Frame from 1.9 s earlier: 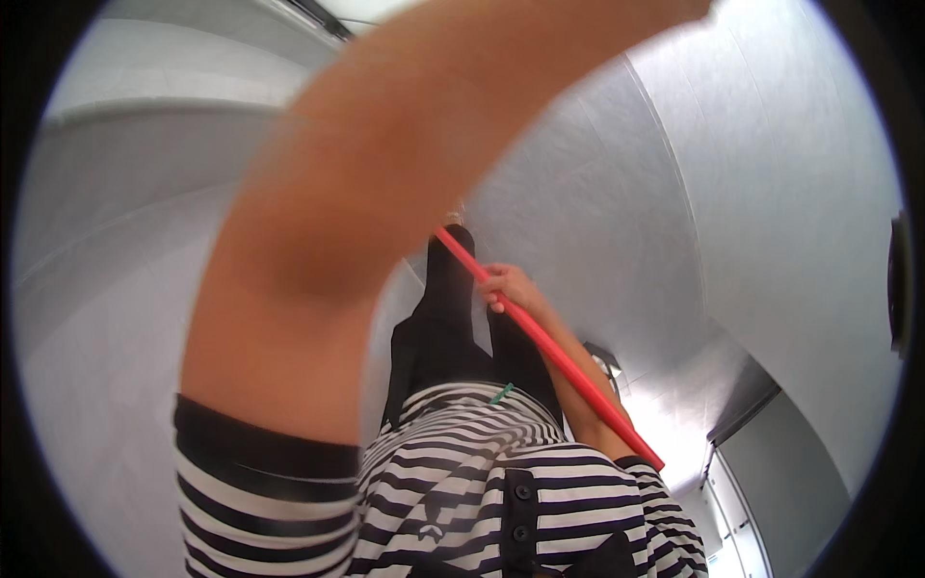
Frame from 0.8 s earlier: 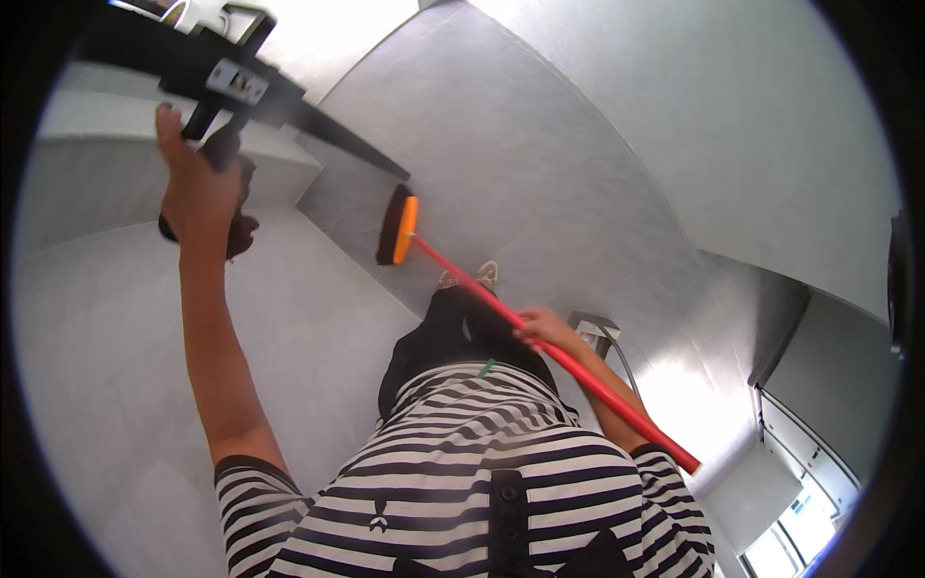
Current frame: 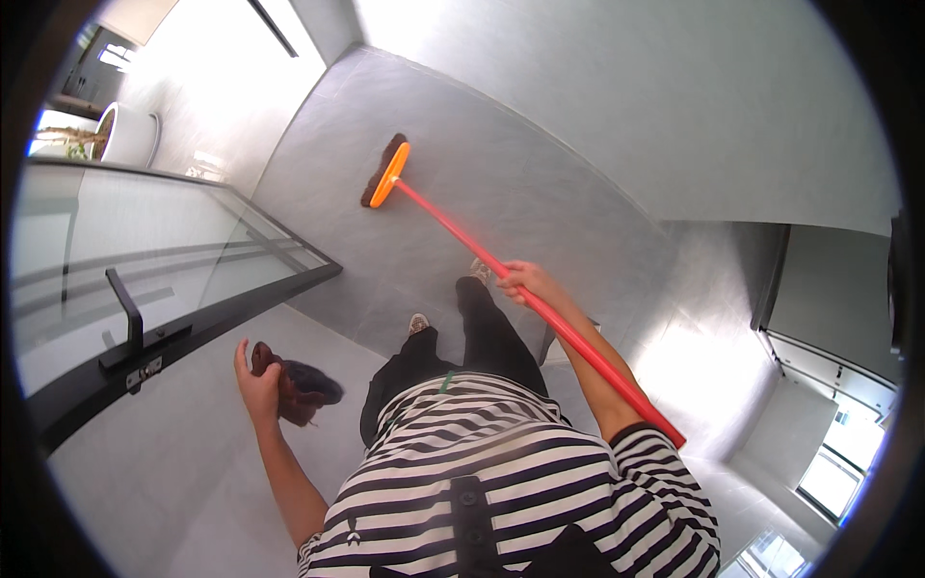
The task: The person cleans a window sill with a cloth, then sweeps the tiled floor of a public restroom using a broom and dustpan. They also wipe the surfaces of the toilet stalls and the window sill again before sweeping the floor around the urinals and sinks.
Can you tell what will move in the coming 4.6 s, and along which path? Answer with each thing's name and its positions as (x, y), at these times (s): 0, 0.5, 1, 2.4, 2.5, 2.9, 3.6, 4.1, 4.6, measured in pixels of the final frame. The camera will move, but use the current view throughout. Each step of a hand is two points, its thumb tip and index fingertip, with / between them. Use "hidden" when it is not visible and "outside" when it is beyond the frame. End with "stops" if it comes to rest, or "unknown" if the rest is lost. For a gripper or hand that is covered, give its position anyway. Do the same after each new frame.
red-handled broom with orange head: (491, 263) (657, 332) (488, 159) (665, 295) (680, 305) (703, 300) (576, 397) (648, 246) (620, 297)
black-framed glass door: (152, 253) (138, 268) (726, 417) stops
maroon cloth: (289, 393) (278, 357) (258, 381) (501, 73) (521, 76) (615, 82) (664, 123) (693, 114) (716, 149)
dark blue cloth: (318, 384) (309, 341) (287, 370) (516, 102) (537, 101) (618, 98) (669, 141) (695, 137) (717, 166)
left hand: (271, 365)/(245, 339) (262, 330)/(222, 296) (252, 344)/(213, 318) (520, 73)/(514, 62) (538, 75)/(536, 66) (622, 88)/(628, 87) (672, 126)/(672, 127) (701, 118)/(702, 117) (724, 160)/(725, 162)
right hand: (509, 277)/(500, 272) (671, 362)/(667, 350) (492, 172)/(478, 158) (667, 307)/(661, 293) (682, 314)/(675, 303) (698, 317)/(701, 306) (572, 408)/(561, 412) (645, 246)/(637, 245) (618, 301)/(596, 306)

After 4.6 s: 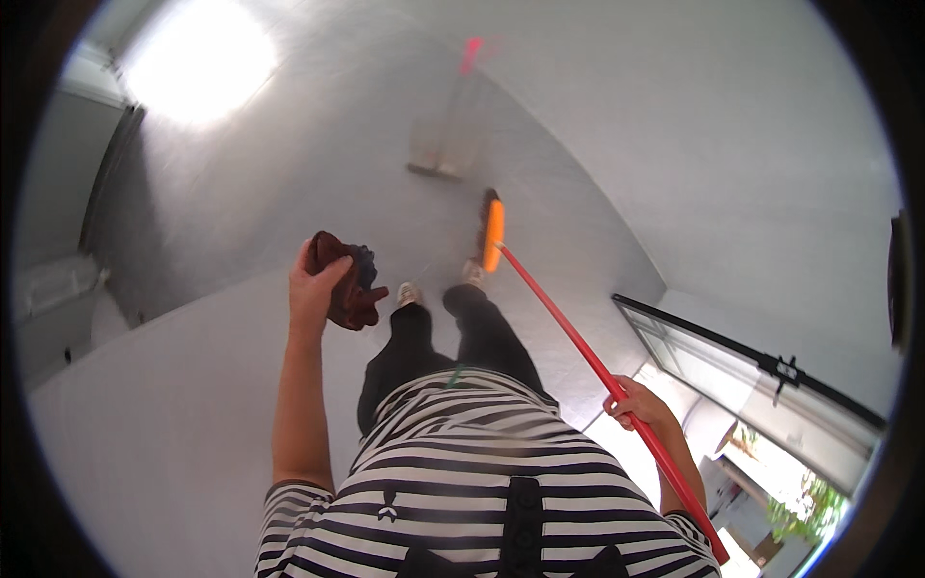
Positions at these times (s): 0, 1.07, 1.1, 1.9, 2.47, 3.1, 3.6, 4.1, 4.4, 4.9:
red-handled broom with orange head: (590, 354) (672, 288) (672, 288) (518, 224) (638, 288) (638, 302) (497, 167) (321, 165) (204, 179) (436, 143)
long-handled dustpan with pink grip: (444, 144) (468, 113) (466, 114) (354, 236) (356, 261) (347, 262) (307, 246) stops
maroon cloth: (343, 286) (497, 114) (492, 112) (338, 326) (349, 331) (335, 342) (422, 140) (167, 250) (77, 349) (295, 128)
dark blue cloth: (363, 267) hidden hidden (358, 300) (363, 310) (353, 338) (450, 160) (202, 209) (124, 279) (108, 231)
left hand: (346, 262)/(337, 243) (495, 82)/(471, 62) (492, 81)/(469, 64) (329, 308)/(318, 289) (338, 312)/(332, 305) (327, 319)/(326, 310) (434, 155)/(437, 77) (177, 243)/(159, 214) (76, 337)/(64, 320) (310, 131)/(308, 101)
right hand: (614, 414)/(604, 384) (688, 311)/(684, 305) (688, 311)/(683, 305) (542, 263)/(533, 246) (661, 332)/(651, 312) (623, 289)/(623, 294) (527, 181)/(530, 183) (377, 148)/(380, 152) (247, 169)/(249, 171) (500, 154)/(502, 153)

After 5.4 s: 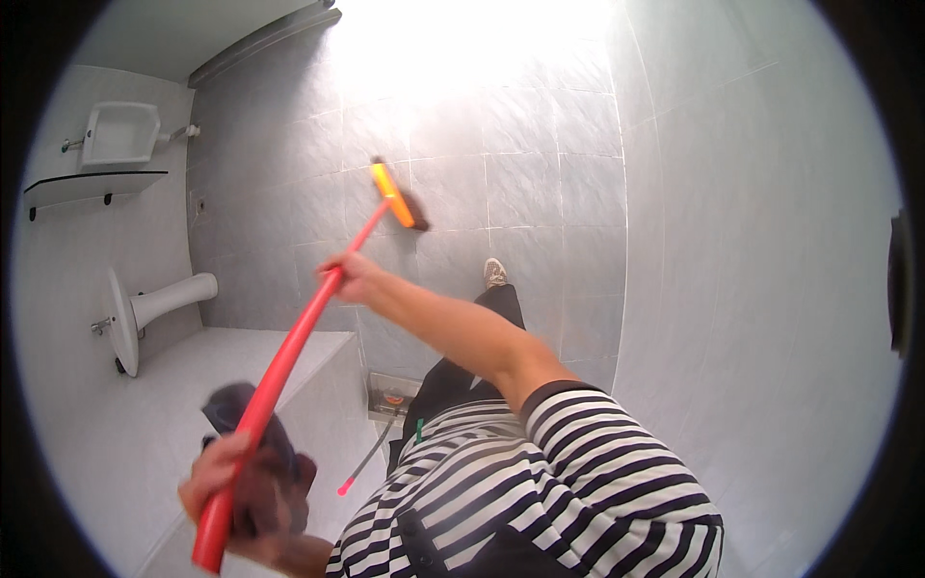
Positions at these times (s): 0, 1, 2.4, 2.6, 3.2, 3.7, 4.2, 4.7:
red-handled broom with orange head: (321, 296) (474, 216) outside outside (464, 30) outside outside outside
maroon cloth: (263, 499) (360, 236) outside hidden outside hidden outside hidden
dark blue cloth: (243, 419) (438, 247) outside outside outside outside outside hidden
left hand: (284, 489)/(221, 467) (384, 230)/(357, 181) outside unknown
right hand: (322, 262)/(326, 263) (499, 209)/(499, 210) (354, 35)/(355, 36) (350, 37)/(347, 40) (495, 79)/(492, 79) outside (506, 33)/(506, 35) outside

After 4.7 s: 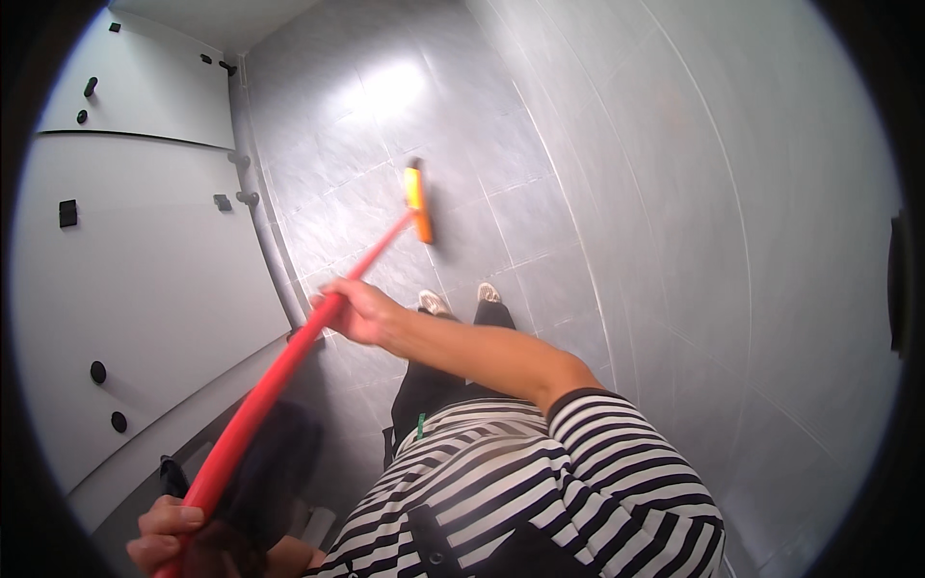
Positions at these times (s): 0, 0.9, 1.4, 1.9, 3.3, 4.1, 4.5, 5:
red-handled broom with orange head: (311, 329) (256, 249) (425, 225) (303, 111) (331, 61) (348, 65) (255, 226) (274, 150)
maroon cloth: (220, 552) (163, 442) (298, 233) (162, 171) (184, 101) (248, 83) (155, 337) (235, 226)
dark blue cloth: (275, 462) (195, 352) (191, 232) (210, 125) (220, 88) (281, 56) (182, 292) (249, 188)
left hand: (217, 539)/(176, 530) (151, 436)/(116, 425) (316, 233)/(298, 199) (166, 158)/(148, 144) (197, 93)/(182, 86) (251, 77)/(229, 88) (142, 331)/(139, 350) (226, 223)/(222, 240)
right hand: (323, 288)/(323, 288) (288, 225)/(289, 226) (480, 227)/(477, 226) (346, 112)/(346, 113) (388, 75)/(392, 74) (393, 71)/(393, 71) (288, 244)/(289, 244) (300, 143)/(300, 144)

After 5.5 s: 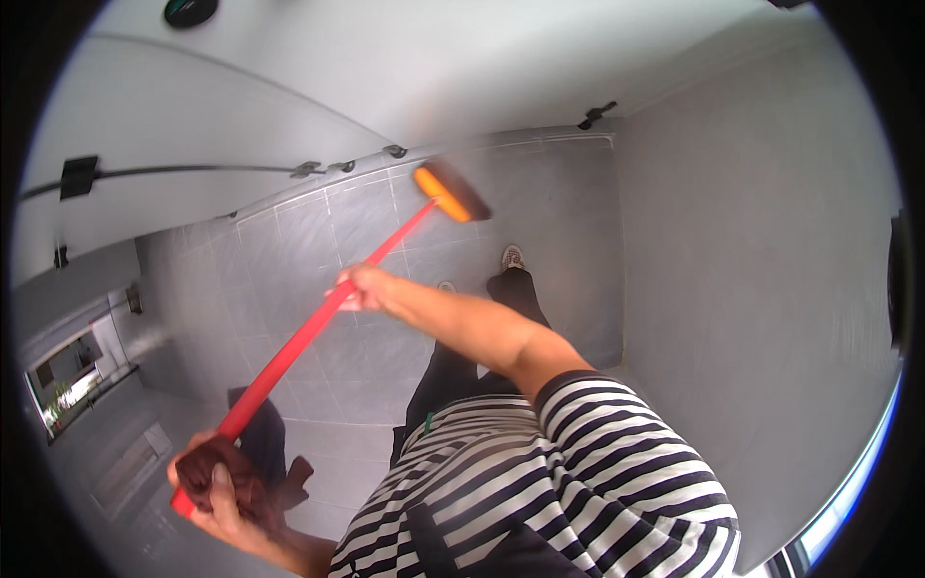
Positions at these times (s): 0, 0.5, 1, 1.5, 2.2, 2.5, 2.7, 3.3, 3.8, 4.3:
red-handled broom with orange head: (325, 314) (368, 350) (549, 272) (785, 383) (794, 262) (842, 168) (847, 169) (846, 199) (859, 180) (855, 179)
maroon cloth: (231, 481) (257, 480) (417, 289) (774, 333) (806, 514) (796, 551) (799, 511) hidden hidden (802, 489)
dark blue cloth: (262, 431) (306, 458) (466, 311) (746, 414) (794, 235) (804, 233) (802, 245) (803, 292) (805, 268) (805, 248)
left hand: (225, 474)/(198, 442) (257, 473)/(233, 441) (419, 263)/(404, 211) (822, 387)/(832, 269) (828, 177)/(849, 148) (835, 185)/(853, 154) (833, 203)/(851, 166) (828, 242)/(849, 194) (843, 210)/(865, 175) (839, 206)/(861, 175)
right hand: (336, 278)/(335, 279) (416, 293)/(414, 295) (476, 336)/(489, 262) (706, 344)/(777, 288) (792, 537)/(805, 518) unknown

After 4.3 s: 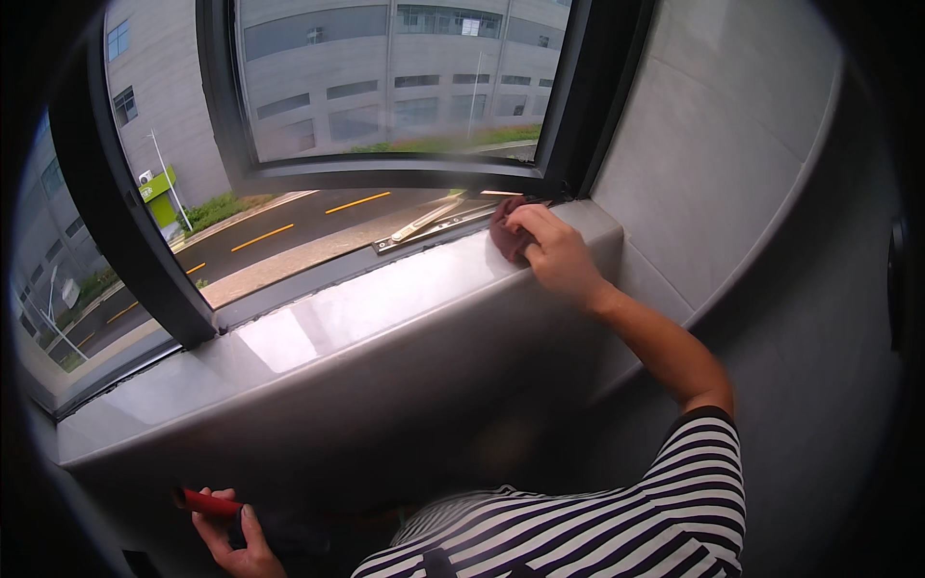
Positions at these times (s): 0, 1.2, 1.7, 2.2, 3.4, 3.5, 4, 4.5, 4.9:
red-handled broom with orange head: (214, 504) (204, 545) (224, 568) outside (388, 572) outside (344, 526) (397, 535) (397, 539)
maroon cloth: (510, 228) (562, 172) (363, 306) (463, 300) (98, 343) (94, 347) (239, 277) (218, 278) (215, 258)
dark blue cloth: (293, 540) (281, 572) outside outside (427, 556) (427, 562) (403, 527) (448, 527) (452, 527)
left hand: (243, 512)/(203, 488) (229, 548)/(192, 529) (252, 569)/(213, 554) outside (404, 555)/(370, 572) (398, 565)/outside (370, 507)/(320, 517) (414, 514)/(372, 536) (422, 522)/(373, 536)
right hand: (535, 241)/(515, 224) (579, 156)/(573, 144) (402, 299)/(381, 301) (503, 290)/(466, 279) (110, 357)/(101, 344) (103, 353)/(95, 347) (288, 246)/(244, 277) (261, 276)/(232, 280) (262, 252)/(229, 251)

